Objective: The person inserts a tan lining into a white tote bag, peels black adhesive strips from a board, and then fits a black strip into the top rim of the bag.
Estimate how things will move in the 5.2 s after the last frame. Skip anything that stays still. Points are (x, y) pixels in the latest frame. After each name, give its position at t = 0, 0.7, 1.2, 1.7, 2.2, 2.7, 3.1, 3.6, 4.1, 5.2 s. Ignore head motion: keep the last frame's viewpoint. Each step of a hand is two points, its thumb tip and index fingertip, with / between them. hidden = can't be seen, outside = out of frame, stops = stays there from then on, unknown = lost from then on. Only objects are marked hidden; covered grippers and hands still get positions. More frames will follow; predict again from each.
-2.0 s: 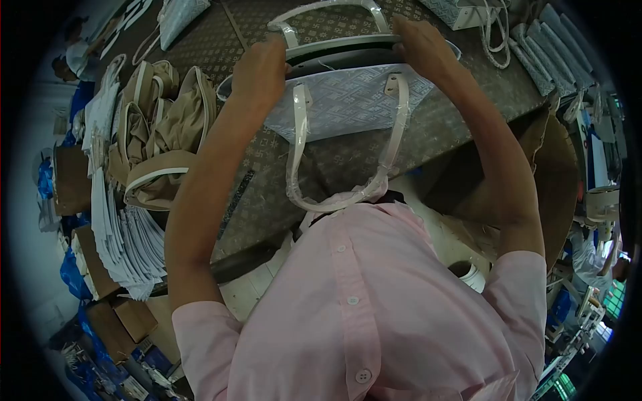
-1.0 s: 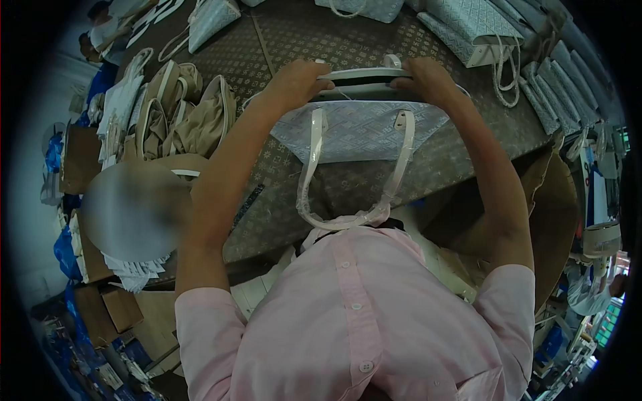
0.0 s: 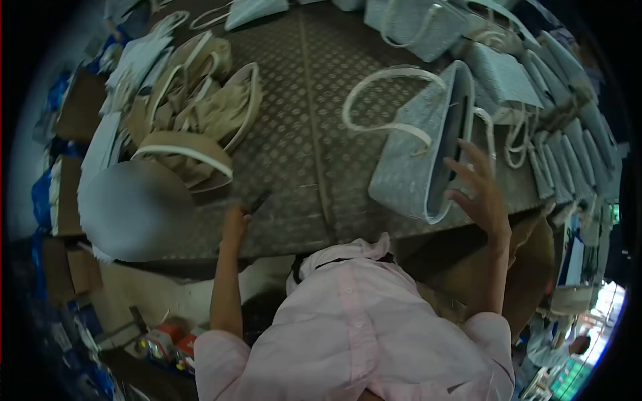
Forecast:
white patterned tote bag: (423, 145) (418, 223) (418, 223) (418, 223) (418, 223) (415, 200) (412, 199) (406, 195) (404, 195) (404, 200)
black adhesive strip: (256, 205) (328, 124) (416, 170) (478, 210) (508, 185) (458, 217) (461, 214) (450, 203) (450, 201) (415, 168)
left hand: (249, 218)/(244, 212) (288, 92)/(306, 89) (301, 174)/(330, 154) (360, 227)/(373, 208) (414, 180)/(411, 167) (399, 221)/(394, 215) (394, 216)/(392, 203) (385, 199)/(393, 193) (391, 192)/(388, 191) (359, 173)/(355, 170)
right hand: (450, 190)/(453, 164) (382, 173)/(384, 167) (356, 280)/(348, 264) (492, 207)/(463, 191) (521, 167)/(514, 147) (488, 195)/(488, 188) (480, 187)/(481, 164) (471, 174)/(476, 163) (470, 175)/(476, 163) (452, 163)/(461, 156)

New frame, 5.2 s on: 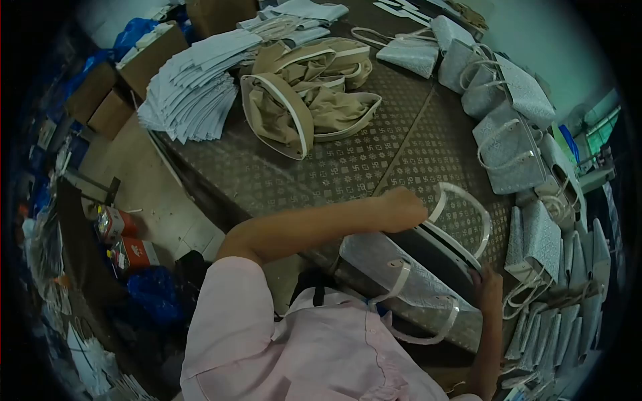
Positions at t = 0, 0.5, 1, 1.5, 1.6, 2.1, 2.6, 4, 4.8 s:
white patterned tote bag: (413, 273) (408, 247) stops
black adhesive strip: (446, 246) (433, 218) (427, 221) (432, 230) stops
tan fabric lining with cream trim: (277, 115) (277, 115) (277, 115) (274, 113) (273, 112) (280, 107) (287, 100) (352, 103) (527, 185)
left hand: (409, 221)/(407, 218) (352, 181)/(363, 177) (351, 183)/(356, 188) (256, 135)/(253, 136) (255, 122)/(248, 123) (269, 103)/(270, 110) (253, 125)/(249, 123) (399, 100)/(392, 37) (531, 155)/(527, 128)
right hand: (470, 265)/(478, 265) (489, 295)/(484, 284) (467, 303)/(463, 296) (543, 221)/(535, 227) (511, 193)/(504, 206) (277, 117)/(278, 97) (272, 100)/(277, 96) (357, 9)/(371, 31) (558, 204)/(561, 190)

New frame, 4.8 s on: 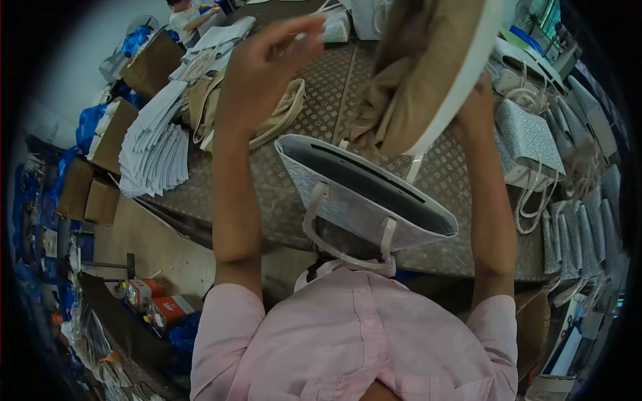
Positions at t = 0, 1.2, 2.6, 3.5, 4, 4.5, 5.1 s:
white patterned tote bag: (361, 198) (356, 226) (385, 210) (389, 210) (390, 215) stops
tan fabric lining with cream trim: (426, 75) (328, 144) (299, 165) (328, 140) (340, 136) (310, 125) (291, 130)
left hand: (322, 42)/(322, 25) (310, 155)/(305, 133) (296, 162)/(292, 146) (299, 152)/(301, 141) (313, 158)/(303, 157) (309, 158)/(303, 162) (302, 162)/(297, 166)
right hand: (443, 63)/(444, 49) (383, 196)/(376, 179) (333, 167)/(324, 132) (338, 140)/(326, 139) (332, 142)/(325, 139) (315, 146)/(314, 144) (304, 146)/(314, 145)

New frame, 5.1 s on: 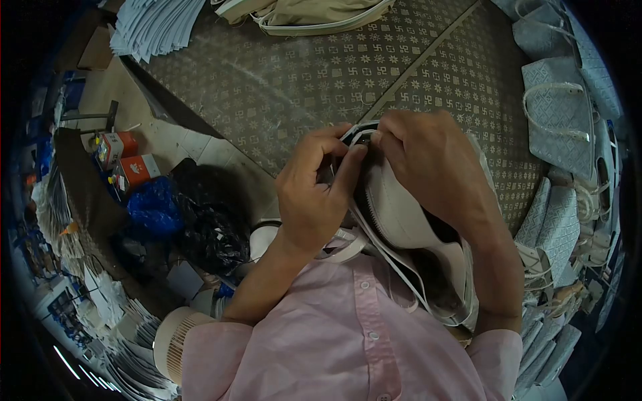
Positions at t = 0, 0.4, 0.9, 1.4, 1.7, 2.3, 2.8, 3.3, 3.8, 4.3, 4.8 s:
white patterned tote bag: (406, 231) (403, 227) (402, 224) (357, 163) (358, 159) (366, 159) (384, 214) (405, 267) (395, 271) (399, 272) (436, 270)
tan fabric lining with cream trim: (411, 231) (408, 227) (406, 223) (370, 216) (372, 209) (375, 207) (397, 236) (404, 251) (393, 242) (403, 245) (444, 261)
left hand: (358, 152)/(344, 153) (359, 147)/(357, 123) (355, 156)/(352, 136) (359, 201)/(339, 181) (366, 206)/(345, 179) (366, 194)/(350, 170) (361, 183)/(360, 163) (369, 182)/(368, 171) (367, 173)/(365, 171) (394, 169)/(387, 161) (373, 200)/(367, 179)
right hand: (379, 132)/(395, 138) (379, 133)/(392, 139) (383, 150)/(396, 151) (385, 203)/(381, 178) (388, 197)/(386, 181) (386, 193)/(387, 179) (385, 181)/(394, 182) (389, 188)/(401, 185) (413, 207)/(419, 204) (419, 190)/(434, 189) (372, 197)/(363, 172)

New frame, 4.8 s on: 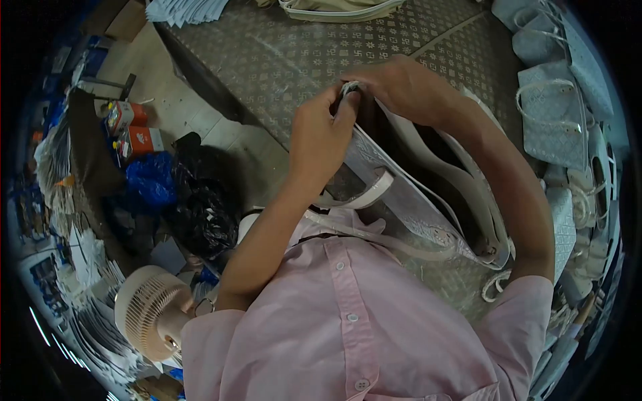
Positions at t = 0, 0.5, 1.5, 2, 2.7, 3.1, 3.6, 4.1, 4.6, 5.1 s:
white patterned tote bag: (423, 185) (424, 194) (415, 202) (429, 218) (428, 177) (435, 181) (449, 174) (453, 170) (460, 171) (455, 178)
tan fabric lining with cream trim: (431, 175) (429, 189) (418, 203) (432, 220) (428, 191) (431, 186) (446, 177) (452, 172) (459, 173) (454, 180)
left hand: (357, 96)/(354, 88) (344, 114)/(335, 117) (351, 106)/(358, 68) (357, 121)/(402, 112) (519, 112)/(501, 107) (525, 124)/(502, 121) (523, 121)/(508, 124) (520, 125)/(505, 125) (523, 128)/(503, 127) (512, 136)/(511, 131)
right hand: (357, 97)/(350, 77) (363, 95)/(350, 85) (455, 98)/(445, 62) (484, 289)/(483, 255) (504, 129)/(512, 127) (510, 137)/(514, 141) (502, 142)/(505, 147) (508, 143)/(508, 149) (514, 146)/(511, 155) (512, 152)/(511, 160)

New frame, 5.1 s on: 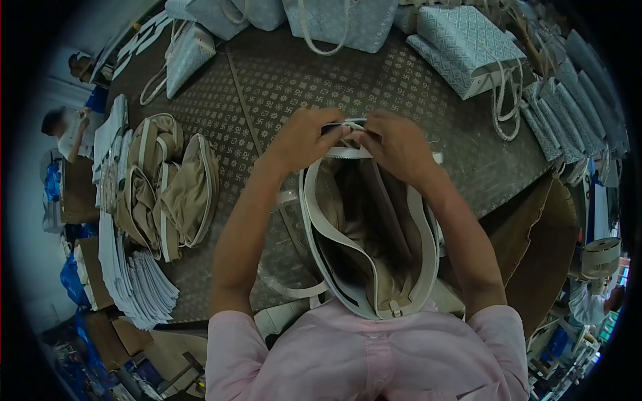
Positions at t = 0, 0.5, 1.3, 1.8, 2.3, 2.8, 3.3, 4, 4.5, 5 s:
white patterned tote bag: (369, 219) (373, 223) (376, 224) (372, 224) (381, 221) (383, 216) (378, 215) (376, 215) (343, 224) (353, 218)
tan fabric lining with cream trim: (371, 221) (376, 227) (378, 227) (374, 227) (381, 223) (384, 218) (380, 216) (384, 215) (345, 223) (348, 201)
left hand: (344, 132)/(340, 127) (355, 126)/(356, 120) (362, 119)/(356, 121) (344, 128)/(335, 115) (354, 116)/(342, 115) (354, 110)/(348, 107) (339, 121)/(331, 127) (375, 299)/(323, 271) (272, 274)/(274, 258) (265, 226)/(251, 204)
right hand: (362, 135)/(371, 135) (369, 131)/(380, 127) (364, 127)/(375, 124) (356, 122)/(365, 121) (370, 113)/(370, 114) (365, 106)/(359, 105) (354, 107)/(349, 105) (369, 101)/(375, 101) (428, 114)/(417, 103) (428, 134)/(410, 117)

